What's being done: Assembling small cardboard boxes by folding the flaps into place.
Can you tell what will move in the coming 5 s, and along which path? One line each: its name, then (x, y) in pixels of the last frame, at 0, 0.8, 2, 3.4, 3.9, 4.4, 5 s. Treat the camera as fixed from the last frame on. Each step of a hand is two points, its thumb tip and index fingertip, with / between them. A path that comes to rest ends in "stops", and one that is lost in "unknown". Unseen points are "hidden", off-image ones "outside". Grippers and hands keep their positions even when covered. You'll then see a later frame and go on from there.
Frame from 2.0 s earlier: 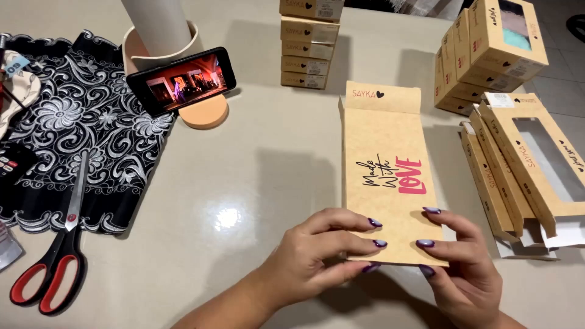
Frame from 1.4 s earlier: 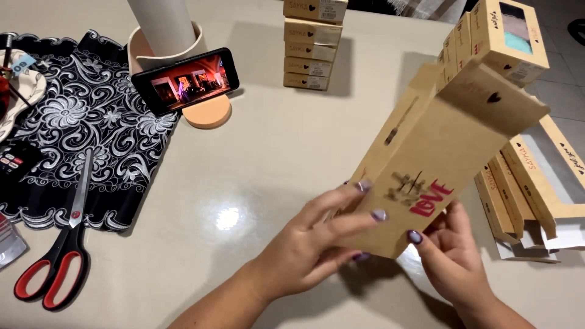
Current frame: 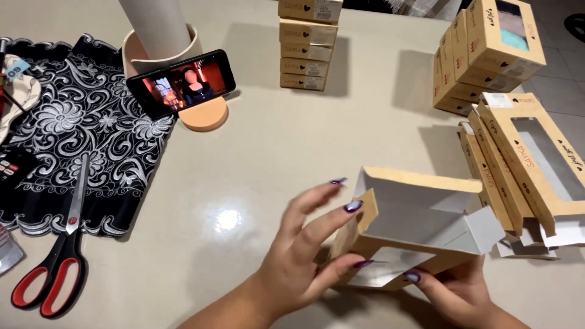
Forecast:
kraft cardboard window box: (407, 238) (408, 267) (420, 232) (426, 280) (421, 269) (411, 259) (414, 260)
left hand: (358, 259)/(348, 210) (365, 286)/(382, 278) (353, 256)/(352, 230) (379, 292)/(395, 294) (365, 286)/(371, 265) (357, 266)/(376, 269) (362, 269)/(385, 271)
right hand: (417, 278)/(444, 236) (439, 294)/(422, 244) (421, 267)/(472, 222) (554, 294)/(483, 274) (492, 310)/(469, 281) (487, 296)/(474, 272) (482, 304)/(480, 293)

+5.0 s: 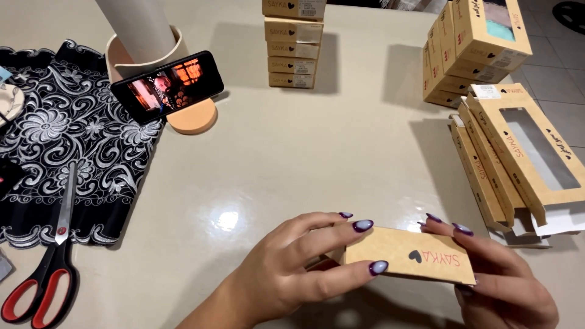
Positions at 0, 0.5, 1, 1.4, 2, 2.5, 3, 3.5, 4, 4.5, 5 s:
kraft cardboard window box: (404, 256) (404, 259) (400, 258) (404, 257) (402, 257) (395, 248) (344, 185) (364, 93) (352, 79) stops
left hand: (352, 267)/(373, 269) (353, 276)/(374, 279) (354, 275)/(374, 275) (360, 275)/(380, 272) (362, 278)/(380, 272) (345, 258)/(374, 245) (310, 196)/(302, 162) (303, 194)/(305, 170) (300, 192)/(305, 173) (313, 209)/(321, 193) (309, 207)/(320, 194)
right hand: (473, 297)/(470, 286) (472, 291)/(464, 291) (445, 295)/(456, 281) (452, 292)/(458, 285) (455, 291)/(455, 288) (448, 282)/(456, 263) (377, 245)/(369, 228) (394, 127)/(376, 142) (382, 98)/(386, 106) (504, 152)/(543, 108) (521, 160)/(581, 112)

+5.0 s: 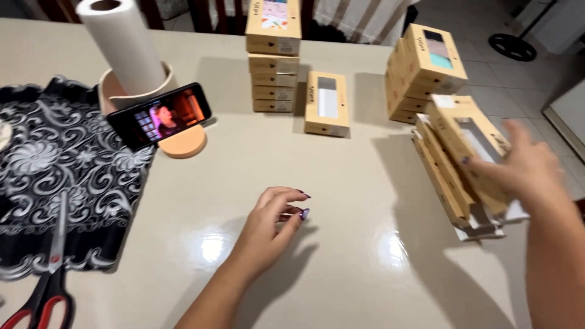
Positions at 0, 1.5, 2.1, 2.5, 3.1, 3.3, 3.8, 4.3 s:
kraft cardboard window box: (475, 154) (475, 145) (317, 215) (358, 222) (378, 231) (373, 230) (362, 224) (359, 223)
left hand: (298, 213)/(307, 201) (306, 225)/(315, 211) (279, 210)/(291, 173) (308, 252)/(313, 205) (327, 254)/(337, 265) (338, 278)/(341, 261) (333, 262)/(340, 262) (332, 261)/(334, 259)
right hand: (467, 162)/(506, 122) (491, 196)/(490, 205) (370, 218)/(353, 194) (379, 245)/(379, 227) (453, 245)/(400, 213) (397, 263)/(419, 231) (408, 260)/(391, 215) (418, 227)/(398, 201)

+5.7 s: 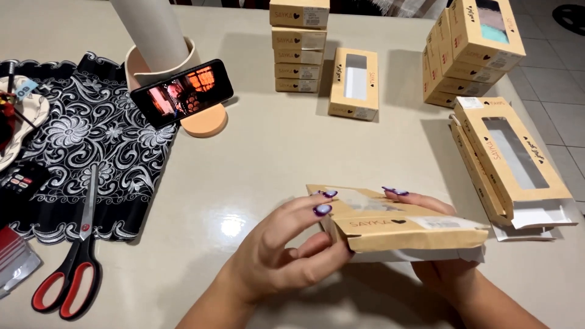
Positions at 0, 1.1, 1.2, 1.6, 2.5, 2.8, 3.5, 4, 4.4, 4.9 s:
kraft cardboard window box: (393, 219) (392, 218) (391, 218) (388, 215) (378, 209) stops
left hand: (330, 233)/(347, 245) (337, 240)/(349, 241) (334, 234)/(346, 235) (328, 223)/(348, 233) (347, 241)/(360, 249) (338, 232)/(353, 242) (326, 217)/(361, 245) (333, 224)/(365, 249) (324, 220)/(364, 248) (323, 219)/(361, 244)
right hand: (443, 235)/(402, 199) (403, 233)/(439, 212) (414, 236)/(445, 215) (418, 235)/(457, 229) (437, 233)/(494, 209) (439, 239)/(444, 230) (448, 242)/(423, 224) (446, 241)/(433, 222) (447, 247)/(429, 228) (462, 245)/(434, 224)

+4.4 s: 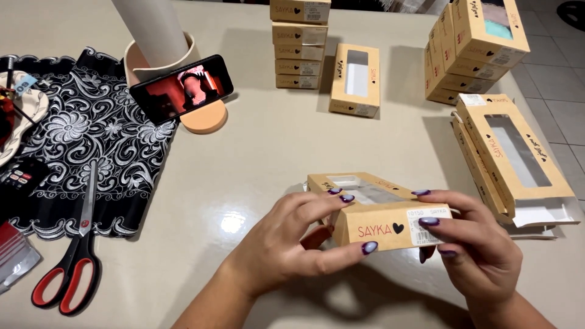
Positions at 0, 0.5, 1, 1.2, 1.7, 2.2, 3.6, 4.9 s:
kraft cardboard window box: (377, 206) (376, 206) (375, 208) (375, 207) (374, 202) (370, 194) (373, 189) (397, 217)
left hand: (325, 219)/(365, 248) (323, 218)/(362, 244) (329, 221)/(362, 245) (330, 221)/(361, 244) (331, 219)/(362, 239) (322, 211)/(370, 244) (350, 246)/(367, 249) (328, 238)/(315, 206)
right hand: (449, 248)/(431, 227) (464, 245)/(436, 224) (455, 249)/(433, 229) (454, 247)/(435, 230) (455, 238)/(433, 223) (442, 235)/(427, 221) (454, 207)/(419, 162) (402, 246)/(488, 229)

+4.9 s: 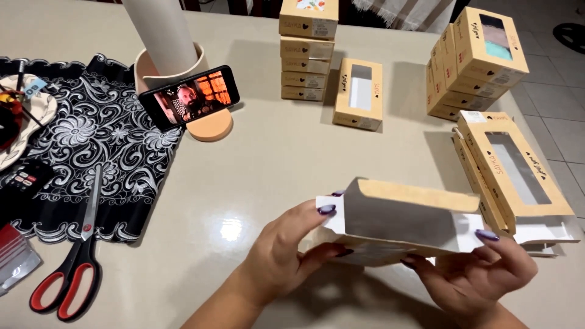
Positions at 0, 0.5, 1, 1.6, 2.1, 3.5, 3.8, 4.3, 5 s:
kraft cardboard window box: (402, 228) (402, 229) (405, 241) (399, 240) (403, 244) (396, 228) (409, 240) (406, 250) (401, 247)
left hand: (334, 247)/(323, 215) (345, 249)/(342, 213) (331, 263)/(341, 217) (340, 263)/(346, 211) (348, 273)/(349, 218) (330, 241)/(359, 223) (324, 246)/(364, 237) (350, 256)/(356, 242) (345, 256)/(368, 257)
right hand: (405, 258)/(491, 243) (433, 250)/(458, 222) (422, 278)/(483, 222) (426, 268)/(430, 212) (433, 274)/(432, 223) (416, 266)/(452, 226) (414, 271)/(437, 255) (468, 282)/(470, 264) (475, 268)/(462, 253)

